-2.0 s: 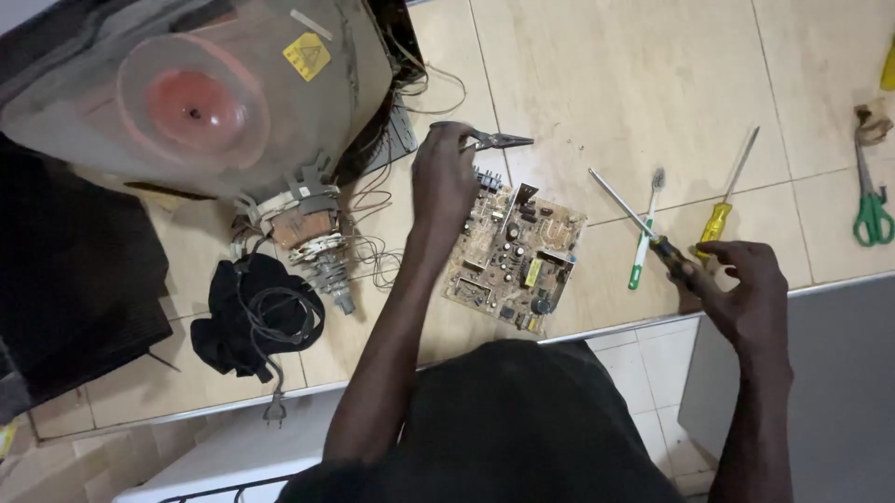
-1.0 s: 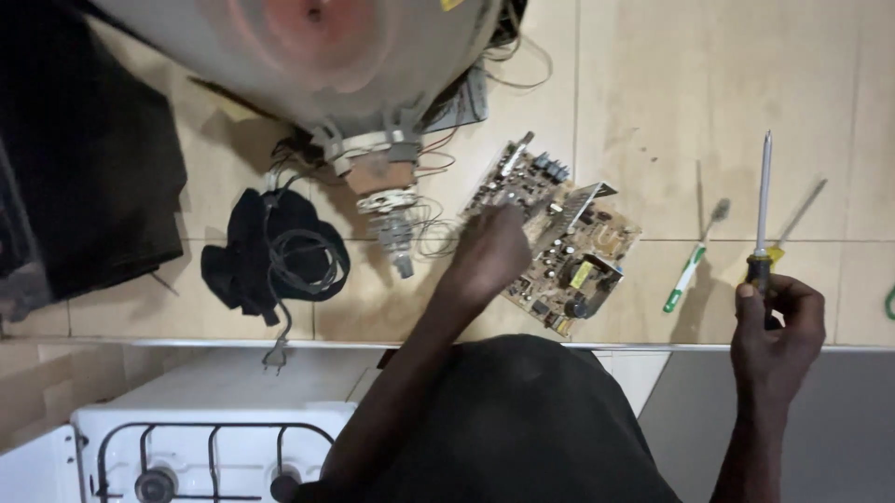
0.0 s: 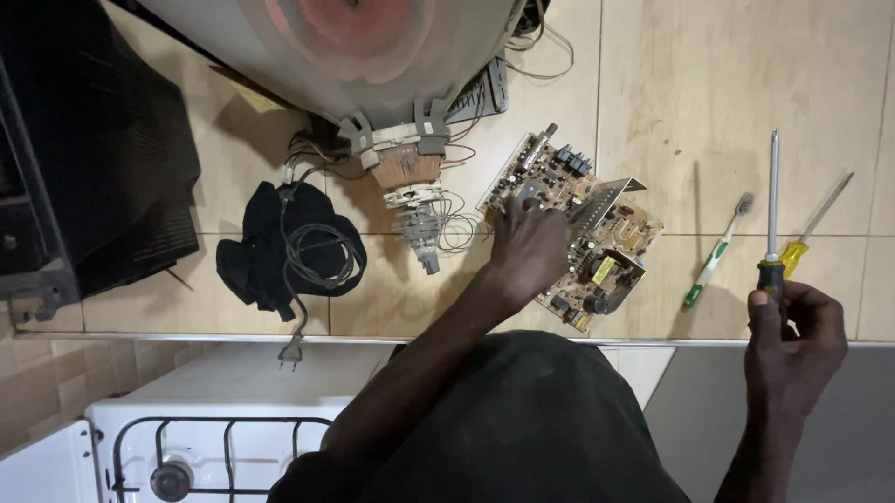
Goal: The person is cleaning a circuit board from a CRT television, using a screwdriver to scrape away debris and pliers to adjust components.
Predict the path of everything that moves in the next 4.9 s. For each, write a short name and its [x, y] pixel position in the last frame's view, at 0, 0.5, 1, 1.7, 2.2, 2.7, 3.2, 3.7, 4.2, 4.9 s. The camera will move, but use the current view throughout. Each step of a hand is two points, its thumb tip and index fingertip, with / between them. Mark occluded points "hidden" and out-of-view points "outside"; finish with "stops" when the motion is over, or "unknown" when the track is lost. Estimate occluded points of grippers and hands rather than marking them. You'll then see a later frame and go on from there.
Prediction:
black-handled screwdriver: [773, 238] [764, 242] [746, 276] [709, 295] [707, 290] [705, 293] [705, 294] [702, 295] [697, 296] [694, 294]
needle-nose pliers: [571, 214] [574, 218] [571, 218] [563, 219] [567, 219] [571, 220] [579, 216] [581, 214] [587, 211] [596, 216]
left hand: [552, 248]/[559, 255] [559, 243]/[561, 262] [561, 244]/[554, 258] [524, 243]/[545, 244] [529, 238]/[543, 247] [532, 239]/[540, 247] [551, 240]/[557, 249] [574, 237]/[561, 244] [551, 225]/[565, 226] [581, 242]/[580, 237]
right hand: [762, 296]/[778, 292] [774, 302]/[783, 299] [775, 326]/[768, 329] [723, 332]/[734, 334] [724, 332]/[738, 334] [721, 334]/[734, 339] [720, 332]/[734, 338] [717, 333]/[730, 339] [713, 332]/[726, 337] [711, 328]/[723, 333]

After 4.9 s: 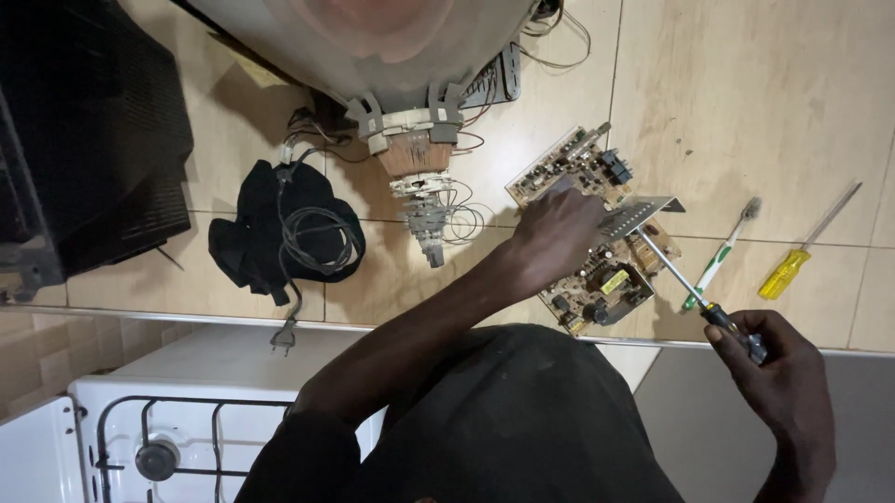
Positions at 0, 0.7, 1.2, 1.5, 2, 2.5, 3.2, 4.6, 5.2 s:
black-handled screwdriver: [698, 296] [749, 207] [678, 167] [717, 204] [695, 246] [704, 229] [714, 218] [707, 208] [730, 229]
needle-nose pliers: [606, 212] [571, 217] [556, 257] [561, 260] [591, 269] [606, 269] [612, 260] [616, 238] [642, 252]
TV circuit board: [592, 232] [603, 240] [608, 254] [608, 255] [615, 255] [615, 253] [619, 248] [632, 241] [636, 236]
left hand: [589, 239]/[588, 234] [576, 212]/[585, 216] [547, 269]/[544, 254] [561, 270]/[545, 269] [603, 285]/[586, 277] [624, 271]/[627, 271] [624, 270]/[623, 252] [609, 261]/[601, 257] [646, 295]/[638, 266]
right hand: [714, 332]/[725, 337] [674, 254]/[693, 250] [636, 248]/[655, 242] [642, 257]/[682, 263] [635, 293]/[649, 321] [629, 277]/[675, 256] [646, 263]/[659, 289] [631, 253]/[659, 267] [636, 263]/[660, 265]

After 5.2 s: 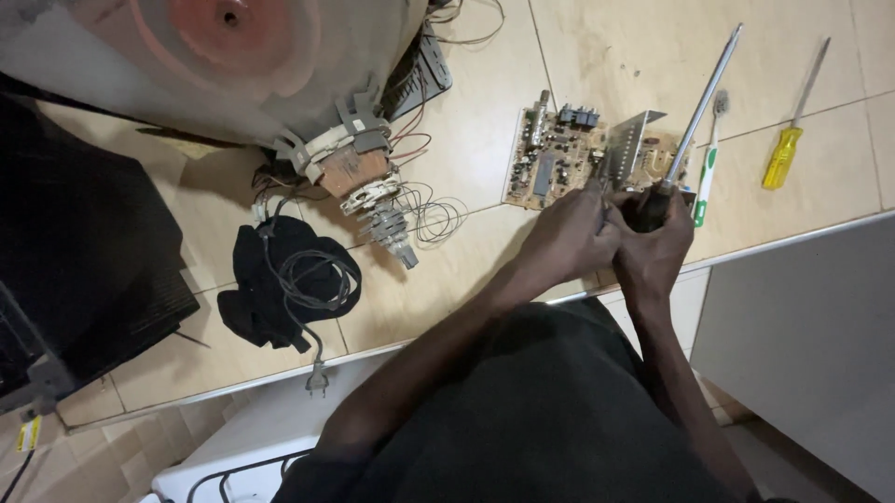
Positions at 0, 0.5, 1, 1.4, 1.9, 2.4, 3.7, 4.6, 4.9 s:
black-handled screwdriver: [685, 140] [665, 99] [682, 103] [681, 95] [686, 98] [707, 115] [557, 158] stops
needle-nose pliers: [603, 193] [607, 194] [611, 200] [591, 190] [572, 186] [545, 226] [524, 198] [523, 190] [528, 187]
TV circuit board: [598, 179] [601, 180] [603, 182] [601, 183] [600, 184] [626, 208] [600, 201] stops
left hand: [618, 233]/[608, 207] [619, 230]/[604, 192] [630, 247]/[609, 178] [565, 223]/[598, 175] [573, 198]/[575, 185] [527, 246]/[527, 238] [510, 205]/[512, 191] [515, 195]/[513, 185] [508, 193]/[506, 188]
right hand: [608, 205]/[631, 199] [635, 165]/[651, 182] [636, 164]/[652, 184] [634, 165]/[647, 184] [636, 168]/[652, 184] [706, 200]/[719, 185] [611, 209]/[604, 180] [612, 206]/[592, 171] [611, 203]/[600, 176]

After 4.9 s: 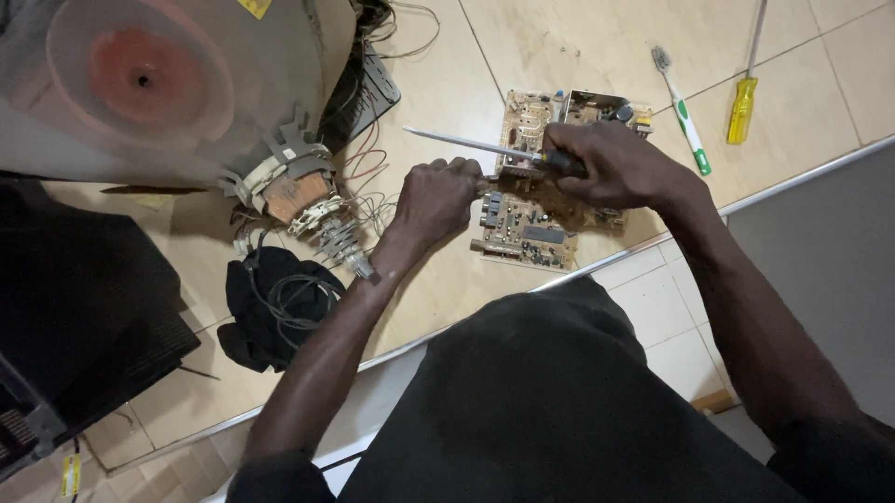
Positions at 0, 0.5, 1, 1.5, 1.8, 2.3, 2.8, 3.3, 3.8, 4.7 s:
black-handled screwdriver: [503, 151] [508, 158] [611, 172] [612, 130] [597, 125] [596, 125] [589, 119] [583, 119] [587, 115] [574, 114]
needle-nose pliers: [488, 180] [481, 190] stops
TV circuit board: [559, 179] [548, 201] stops
left hand: [470, 189]/[468, 185] [471, 196]/[467, 183] [479, 194]/[465, 188] [471, 197]/[464, 190] [455, 196]/[464, 191] [464, 188]/[462, 190] [456, 191]/[465, 188] [451, 192]/[466, 188] [460, 192]/[462, 191] [445, 191]/[462, 194]
right hand: [566, 183]/[550, 159] [548, 215]/[559, 192] [650, 202]/[643, 174] [663, 115]/[639, 104] [634, 110]/[614, 103] [637, 104]/[611, 101] [629, 106]/[601, 94] [617, 95]/[611, 100] [614, 89]/[613, 86] [586, 90]/[600, 83]

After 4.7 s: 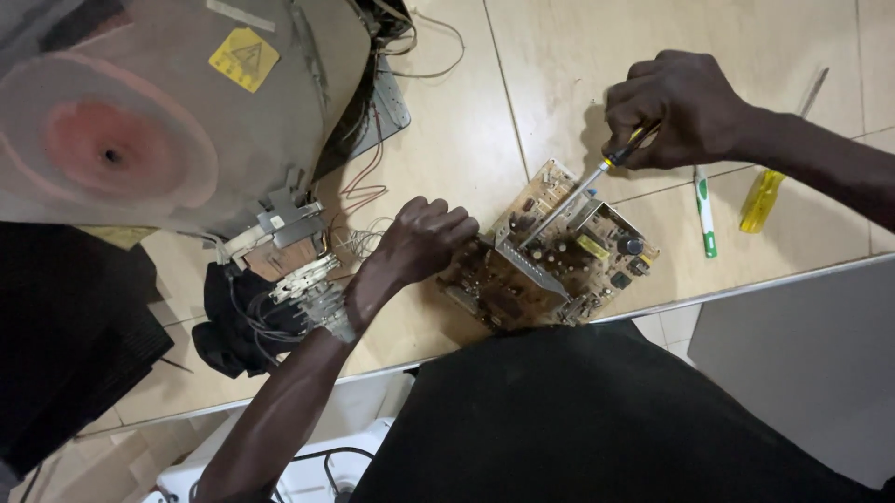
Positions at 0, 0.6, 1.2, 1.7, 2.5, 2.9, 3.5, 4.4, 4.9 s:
black-handled screwdriver: [593, 177] [687, 145] [541, 251] [541, 223] [532, 225] [538, 229] [667, 193] [621, 184] [617, 184]
needle-nose pliers: [480, 238] [479, 241] [474, 233] [490, 216] [490, 227] [491, 224] [480, 233] stops
TV circuit board: [547, 254] [543, 266] [539, 265] [537, 264] [536, 270] [544, 262] [548, 258] stops
left hand: [444, 225]/[461, 233] [442, 232]/[468, 235] [453, 232]/[460, 234] [470, 222]/[476, 215] [477, 235]/[471, 229] [477, 234]/[470, 225] [466, 230]/[468, 223] [472, 232]/[469, 226] [461, 224]/[464, 225]
right hand: [611, 154]/[627, 153] [727, 147]/[738, 160] [540, 286]/[538, 258] [539, 272]/[553, 257] [535, 273]/[546, 269] [538, 295]/[543, 269] [717, 215]/[694, 183] [662, 172]/[625, 165] [670, 163]/[627, 161]

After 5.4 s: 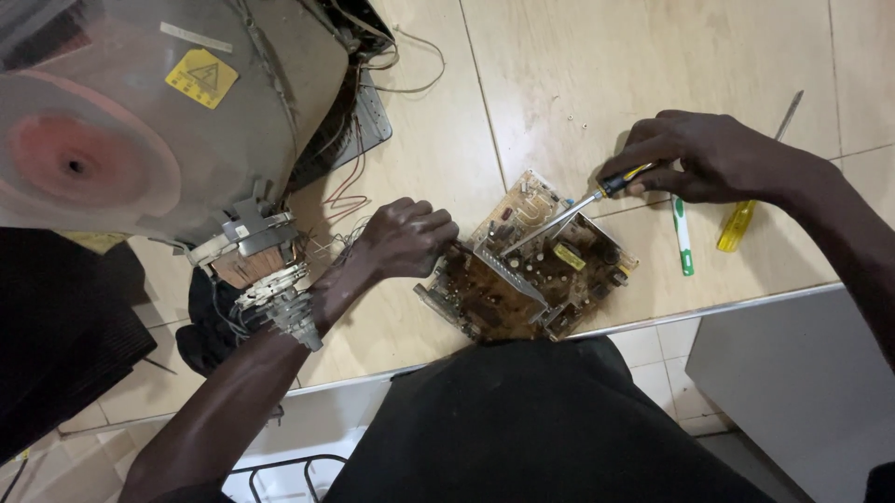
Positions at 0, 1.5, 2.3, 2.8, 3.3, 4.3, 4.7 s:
left hand: [434, 236]/[445, 235] [435, 235]/[443, 237] [437, 230]/[436, 239] [435, 235]/[439, 240] [437, 237]/[440, 240] [445, 247]/[452, 232] [451, 251]/[446, 236]
right hand: [644, 175]/[599, 179] [632, 189]/[596, 177] [637, 186]/[607, 171] [619, 179]/[597, 183] [617, 187]/[618, 188] [633, 197]/[618, 197] [615, 209]/[598, 200]

